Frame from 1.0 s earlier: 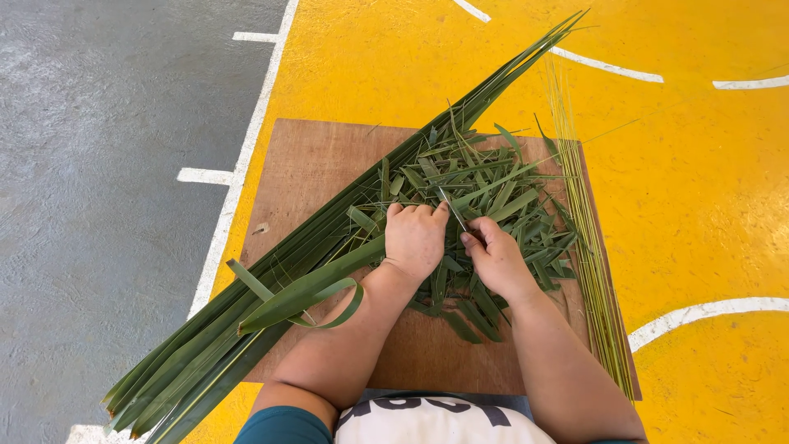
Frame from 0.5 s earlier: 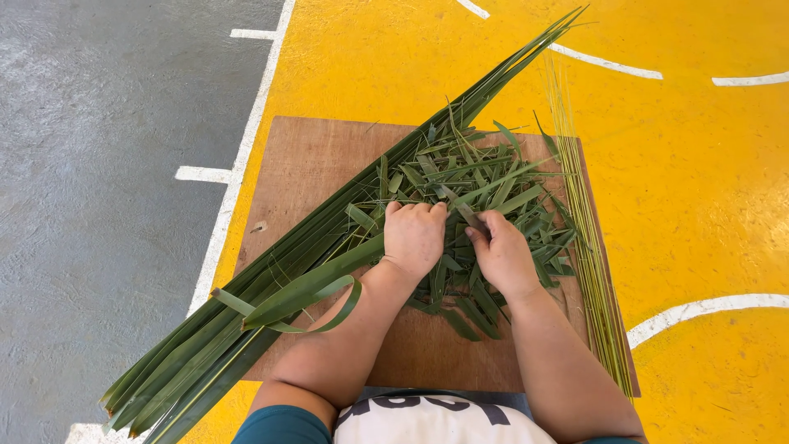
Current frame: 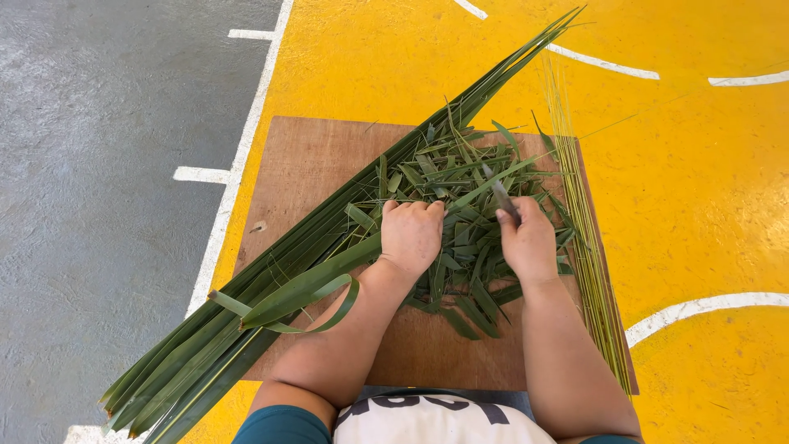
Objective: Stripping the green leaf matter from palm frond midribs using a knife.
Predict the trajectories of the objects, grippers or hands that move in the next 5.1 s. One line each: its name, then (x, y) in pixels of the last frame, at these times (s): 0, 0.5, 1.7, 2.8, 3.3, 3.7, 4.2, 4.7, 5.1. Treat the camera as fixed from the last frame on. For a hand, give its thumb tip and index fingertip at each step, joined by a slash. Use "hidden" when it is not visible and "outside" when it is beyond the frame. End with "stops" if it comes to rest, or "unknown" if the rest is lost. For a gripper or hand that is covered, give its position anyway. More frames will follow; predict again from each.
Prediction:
knife with yellow and black handle: (505, 202) (563, 185) (536, 219) (474, 209) (490, 199) (538, 188) (594, 188) (510, 226) (577, 215)
single green palm leaflet with thin midrib: (376, 244) (375, 244) (469, 213) (473, 180) (476, 191) (486, 201) (458, 187) (491, 205) (530, 198)
left hand: (441, 213)/(435, 220) (437, 211)/(433, 216) (460, 222)/(455, 191) (456, 215)/(448, 220) (464, 224)/(452, 230) (462, 233)/(453, 237) (440, 218)/(432, 220) (465, 239)/(470, 217) (446, 233)/(450, 201)
right hand: (500, 211)/(510, 207) (554, 195)/(562, 197) (526, 202)/(528, 203) (472, 228)/(476, 191) (490, 216)/(501, 186) (530, 201)/(545, 173) (578, 200)/(605, 173) (489, 216)/(494, 203) (572, 195)/(573, 195)

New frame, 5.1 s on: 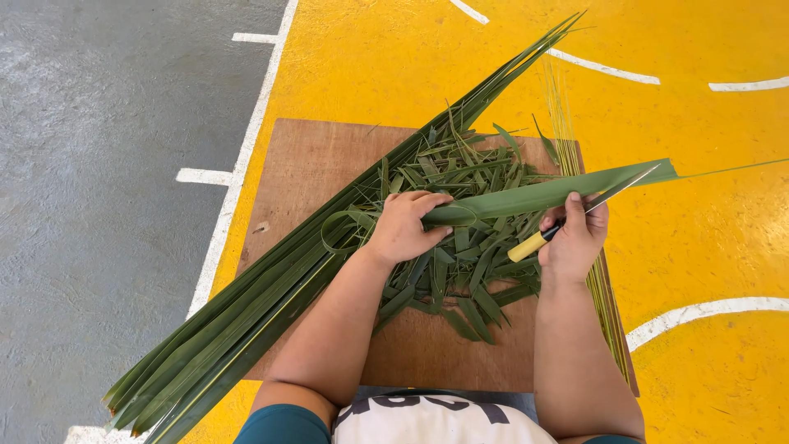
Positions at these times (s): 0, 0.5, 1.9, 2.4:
knife with yellow and black handle: (577, 215) (589, 215) (664, 239) (554, 217)
single green palm leaflet with thin midrib: (530, 197) (549, 198) (658, 205) (542, 196)
left hand: (447, 232)/(450, 200) (443, 203)/(428, 210) (449, 246)/(461, 196) (459, 212)/(448, 186)
right hand: (572, 195)/(573, 194) (588, 197)/(592, 194) (692, 231)/(710, 224) (560, 196)/(564, 190)

